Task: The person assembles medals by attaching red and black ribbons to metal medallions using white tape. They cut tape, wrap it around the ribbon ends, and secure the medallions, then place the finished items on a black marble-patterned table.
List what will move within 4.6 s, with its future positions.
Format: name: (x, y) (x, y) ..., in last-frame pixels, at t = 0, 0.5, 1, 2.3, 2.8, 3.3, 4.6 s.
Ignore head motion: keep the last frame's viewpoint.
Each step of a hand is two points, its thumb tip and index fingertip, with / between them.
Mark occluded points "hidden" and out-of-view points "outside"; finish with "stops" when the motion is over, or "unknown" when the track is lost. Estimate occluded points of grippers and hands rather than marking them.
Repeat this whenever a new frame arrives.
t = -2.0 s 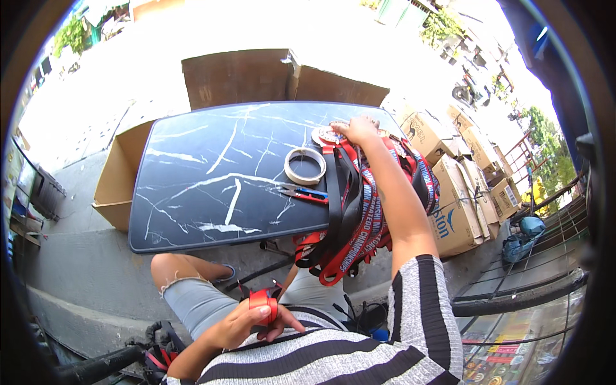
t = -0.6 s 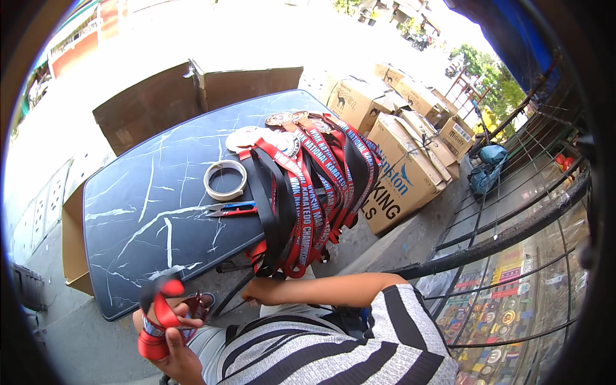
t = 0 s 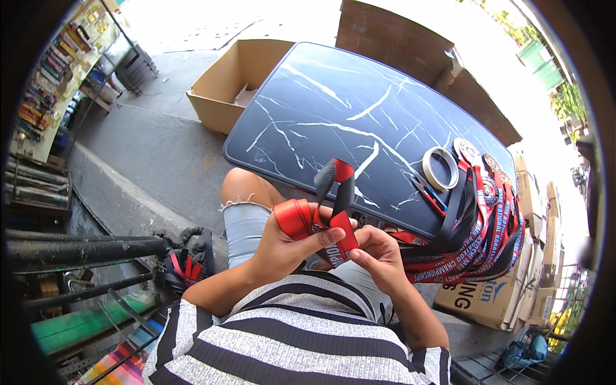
bunch of red and black medal ribbons: (296, 218) (293, 227) (292, 228) (329, 250) (324, 246) (316, 233) (288, 203)
medal with red and black ribbon: (339, 212) (355, 237) (350, 252) hidden hidden hidden hidden
medal with red and black ribbon: (467, 152) (467, 152) (467, 152) (467, 152) (473, 143) (399, 256) (332, 231)
left hand: (336, 234)/(337, 218) (334, 262)/(335, 253) (327, 274)/(326, 255) (327, 271)/(359, 290) (352, 289)/(374, 276) (349, 243)/(376, 226) (325, 227)/(326, 200)
right hand: (354, 252)/(350, 249) (393, 244)/(382, 252) (410, 250)/(403, 248) (464, 150)/(480, 155) (479, 142)/(487, 138) (378, 262)/(411, 234) (342, 238)/(340, 218)

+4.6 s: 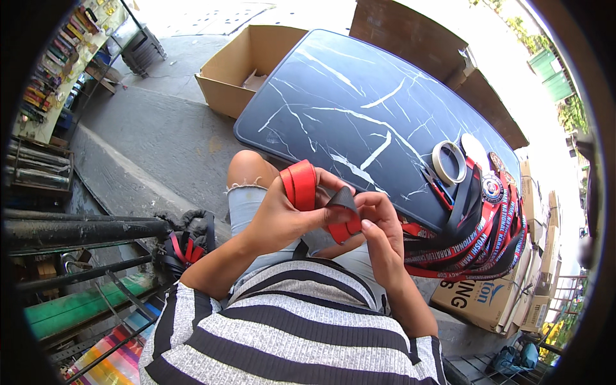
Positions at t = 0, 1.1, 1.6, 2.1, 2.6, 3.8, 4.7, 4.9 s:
bunch of red and black medal ribbons: (300, 185) (351, 220) (341, 215) (349, 240) (343, 220) (344, 210) (359, 254) (351, 258)
medal with red and black ribbon: (475, 151) (475, 151) (506, 152) (399, 246) (325, 216) (372, 226) hidden hidden
left hand: (337, 212)/(340, 184) (333, 203)/(362, 254) (349, 263)/(366, 246) (353, 234)/(402, 221) (378, 239)/(395, 230) (361, 250)/(360, 240) (367, 291)/(339, 295) (355, 292)/(333, 292)
right hand: (354, 224)/(352, 204) (473, 141)/(481, 142) (497, 143)/(510, 129) (409, 269)/(438, 263) (346, 251)/(373, 217) (355, 265)/(360, 248) (368, 283)/(347, 226) (363, 271)/(342, 229)

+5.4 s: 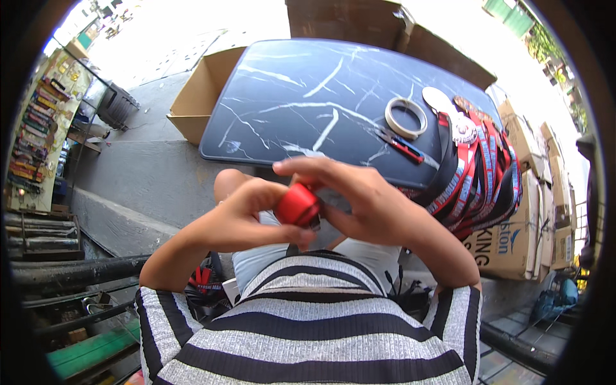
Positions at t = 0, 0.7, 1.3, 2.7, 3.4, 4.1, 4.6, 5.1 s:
bunch of red and black medal ribbons: (298, 205) (178, 195) (169, 178) (259, 161) (251, 164) (250, 138) (246, 122) (250, 127)
left hand: (306, 238)/(308, 222) (59, 201)/(78, 173) (32, 161)/(73, 87) (224, 123)/(226, 21) (182, 144)/(194, 41) (168, 126)/outside (154, 68)/outside (116, 104)/(167, 3)
right hand: (317, 209)/(283, 164) (274, 224)/(257, 201) (274, 212)/(263, 198) (323, 201)/(324, 180) (331, 194)/(324, 182) (307, 214)/(304, 200) (297, 202)/(302, 187) (308, 212)/(316, 192)

